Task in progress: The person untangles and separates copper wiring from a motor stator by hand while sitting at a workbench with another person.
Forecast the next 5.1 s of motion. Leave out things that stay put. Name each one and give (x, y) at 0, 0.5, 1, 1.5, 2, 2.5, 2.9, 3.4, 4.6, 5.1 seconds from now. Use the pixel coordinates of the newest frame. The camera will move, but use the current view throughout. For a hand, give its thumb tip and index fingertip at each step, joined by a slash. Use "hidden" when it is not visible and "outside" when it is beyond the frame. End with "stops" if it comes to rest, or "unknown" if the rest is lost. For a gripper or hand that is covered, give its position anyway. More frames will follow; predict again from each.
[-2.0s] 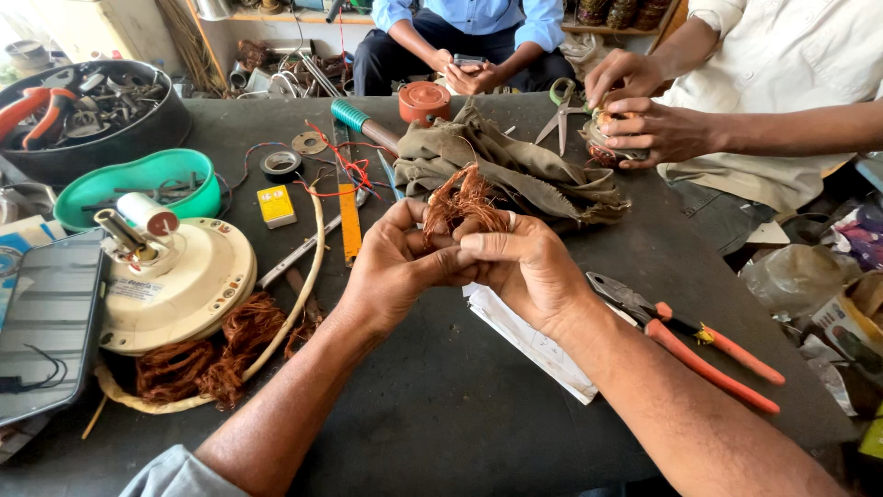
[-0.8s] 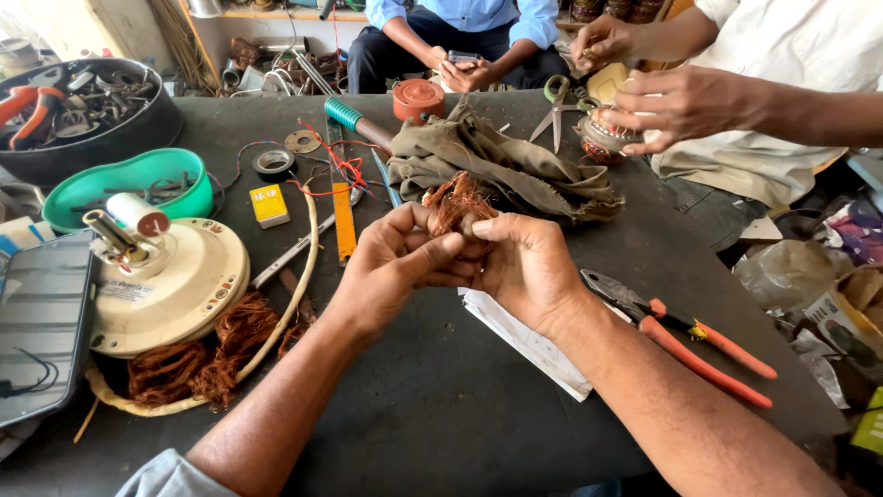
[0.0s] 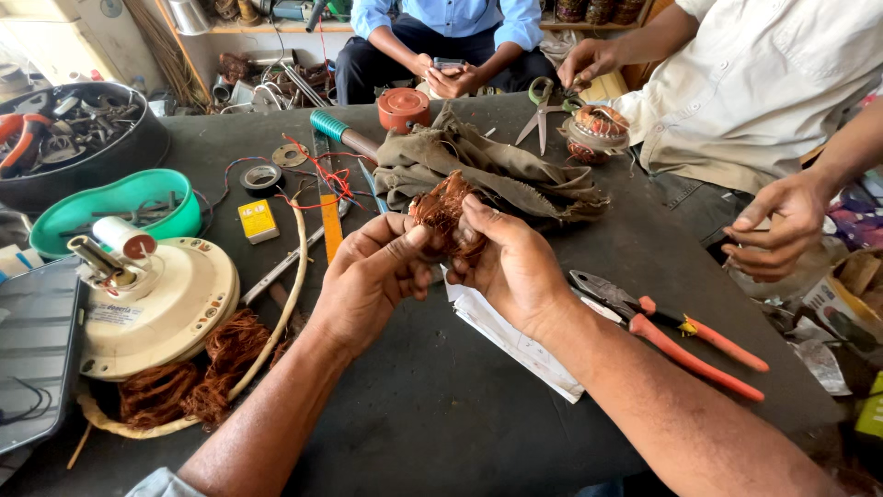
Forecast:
left hand: (416, 231)/(423, 238) (446, 261)/(446, 259) (440, 258)/(420, 247) (420, 229)/(419, 239) (421, 234)/(426, 240) (389, 216)/(404, 230) (419, 230)/(418, 240) (399, 217)/(408, 227) (426, 244)/(436, 210) (425, 240)/(432, 233)
right hand: (475, 193)/(474, 227) (473, 203)/(460, 243) (444, 233)/(435, 237) (456, 223)/(434, 222) (453, 225)/(431, 226) (472, 216)/(464, 246) (449, 240)/(433, 228) (468, 208)/(463, 219) (458, 220)/(447, 221) (454, 225)/(458, 228)

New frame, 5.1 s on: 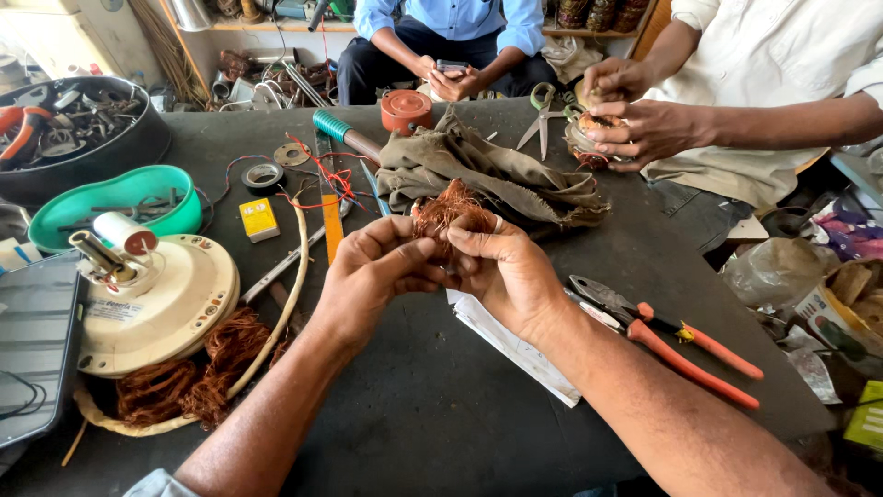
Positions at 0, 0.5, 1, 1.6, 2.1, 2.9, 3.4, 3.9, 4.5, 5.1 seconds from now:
left hand: (428, 243)/(435, 236) (430, 240)/(436, 244) (433, 241)/(441, 247) (416, 239)/(430, 241) (413, 232)/(421, 240) (439, 256)/(421, 207) (433, 249)/(421, 210) (431, 246)/(429, 227) (408, 234)/(421, 236) (424, 232)/(436, 237)
right hand: (457, 228)/(461, 231) (462, 242)/(460, 231) (460, 251)/(458, 250) (470, 237)/(464, 242) (463, 250)/(460, 251) (462, 229)/(463, 235) (470, 228)/(464, 239) (474, 236)/(460, 239) (483, 238)/(485, 249) (460, 222)/(448, 226)

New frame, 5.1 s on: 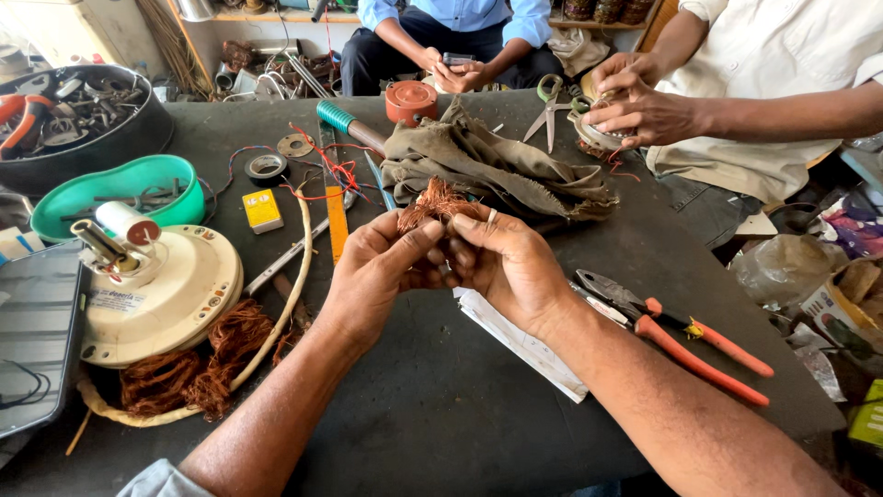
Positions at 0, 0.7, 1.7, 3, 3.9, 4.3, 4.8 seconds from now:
left hand: (431, 226)/(442, 232) (419, 216)/(431, 229) (421, 217)/(430, 227) (431, 242)/(426, 227) (444, 249)/(430, 223) stops
right hand: (466, 217)/(455, 221) (460, 220)/(452, 233) (494, 210)/(489, 237) (479, 232)/(469, 233) (473, 221)/(475, 235) (466, 231)/(461, 230) (461, 238)/(452, 227)

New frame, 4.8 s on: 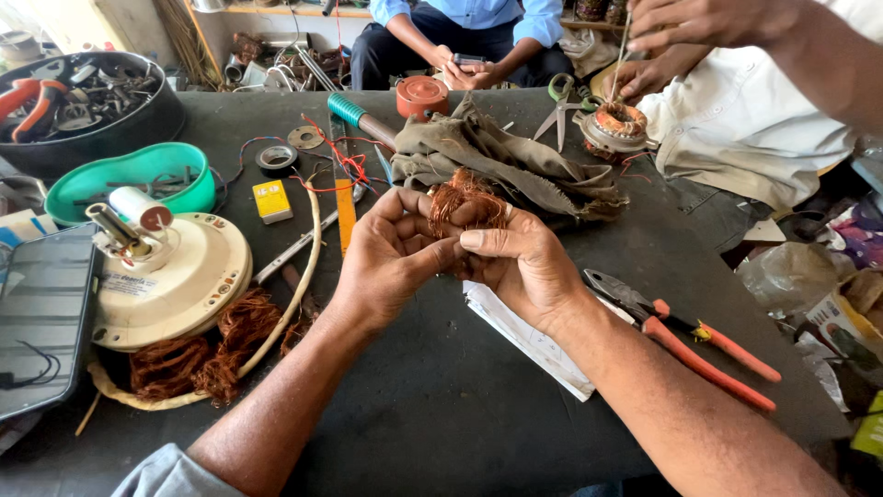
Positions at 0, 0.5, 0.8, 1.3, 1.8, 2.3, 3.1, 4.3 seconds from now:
left hand: (455, 241)/(439, 213) (459, 244)/(439, 213) (459, 245)/(439, 213) (456, 247)/(434, 206) (457, 248)/(449, 224) (462, 253)/(454, 234) (459, 245)/(458, 233) (451, 233)/(447, 229)
right hand: (473, 232)/(465, 220) (473, 227)/(470, 225) (474, 227)/(469, 224) (469, 234)/(460, 227) (477, 226)/(466, 226) (473, 216)/(456, 219) (495, 217)/(483, 229) (492, 197)/(479, 231)

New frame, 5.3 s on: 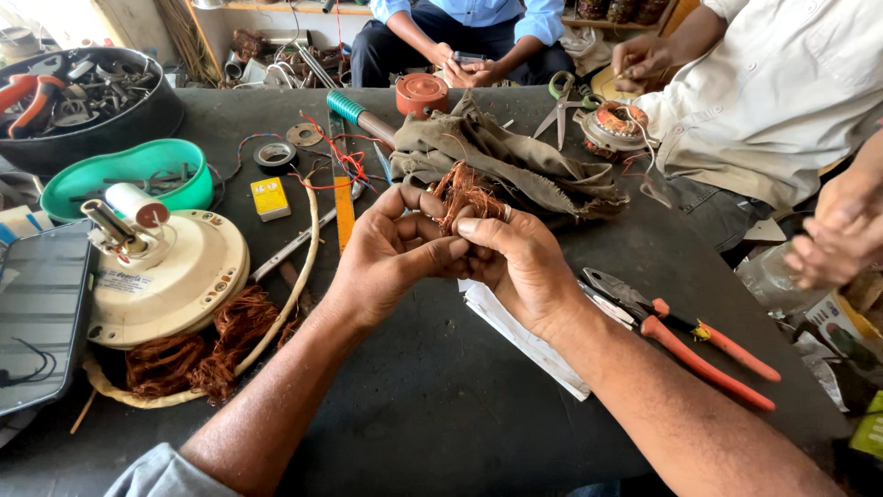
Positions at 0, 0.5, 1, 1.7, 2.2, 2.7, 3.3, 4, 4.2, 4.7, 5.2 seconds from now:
left hand: (457, 242)/(442, 212) (430, 208)/(438, 217) (435, 220)/(436, 216) (428, 212)/(437, 217) (435, 217)/(441, 223) (431, 212)/(439, 221) (428, 210)/(438, 220) (429, 212)/(436, 218) (429, 210)/(437, 219) (424, 207)/(435, 217) (433, 214)/(436, 219)
right hand: (469, 221)/(463, 224) (488, 221)/(488, 230) (468, 229)/(461, 216) (496, 219)/(487, 224) (476, 211)/(454, 214) (488, 203)/(471, 220) (500, 203)/(501, 230) (489, 223)/(473, 226) (502, 218)/(493, 231) (501, 220)/(486, 221) (470, 232)/(457, 223)

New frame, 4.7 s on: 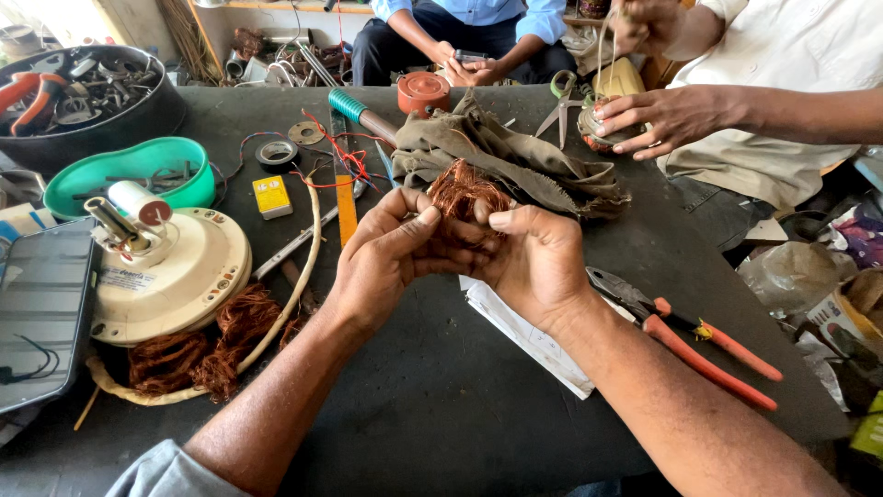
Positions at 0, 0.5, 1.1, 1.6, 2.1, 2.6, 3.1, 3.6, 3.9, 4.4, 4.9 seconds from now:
left hand: (427, 205)/(438, 215) (437, 212)/(439, 217) (446, 224)/(457, 210) (423, 206)/(435, 210) (422, 208)/(431, 210) (428, 208)/(433, 210) (434, 210)/(441, 211) (432, 208)/(439, 209) (431, 207)/(440, 209) (427, 205)/(439, 216) (433, 208)/(443, 219)
right hand: (505, 218)/(490, 219) (473, 230)/(460, 221) (490, 226)/(477, 227) (503, 238)/(497, 244) (495, 226)/(473, 224) (492, 219)/(476, 218) (491, 220)/(476, 217) (493, 216)/(477, 220) (487, 231)/(479, 227) (502, 221)/(488, 231) (479, 212)/(460, 202)

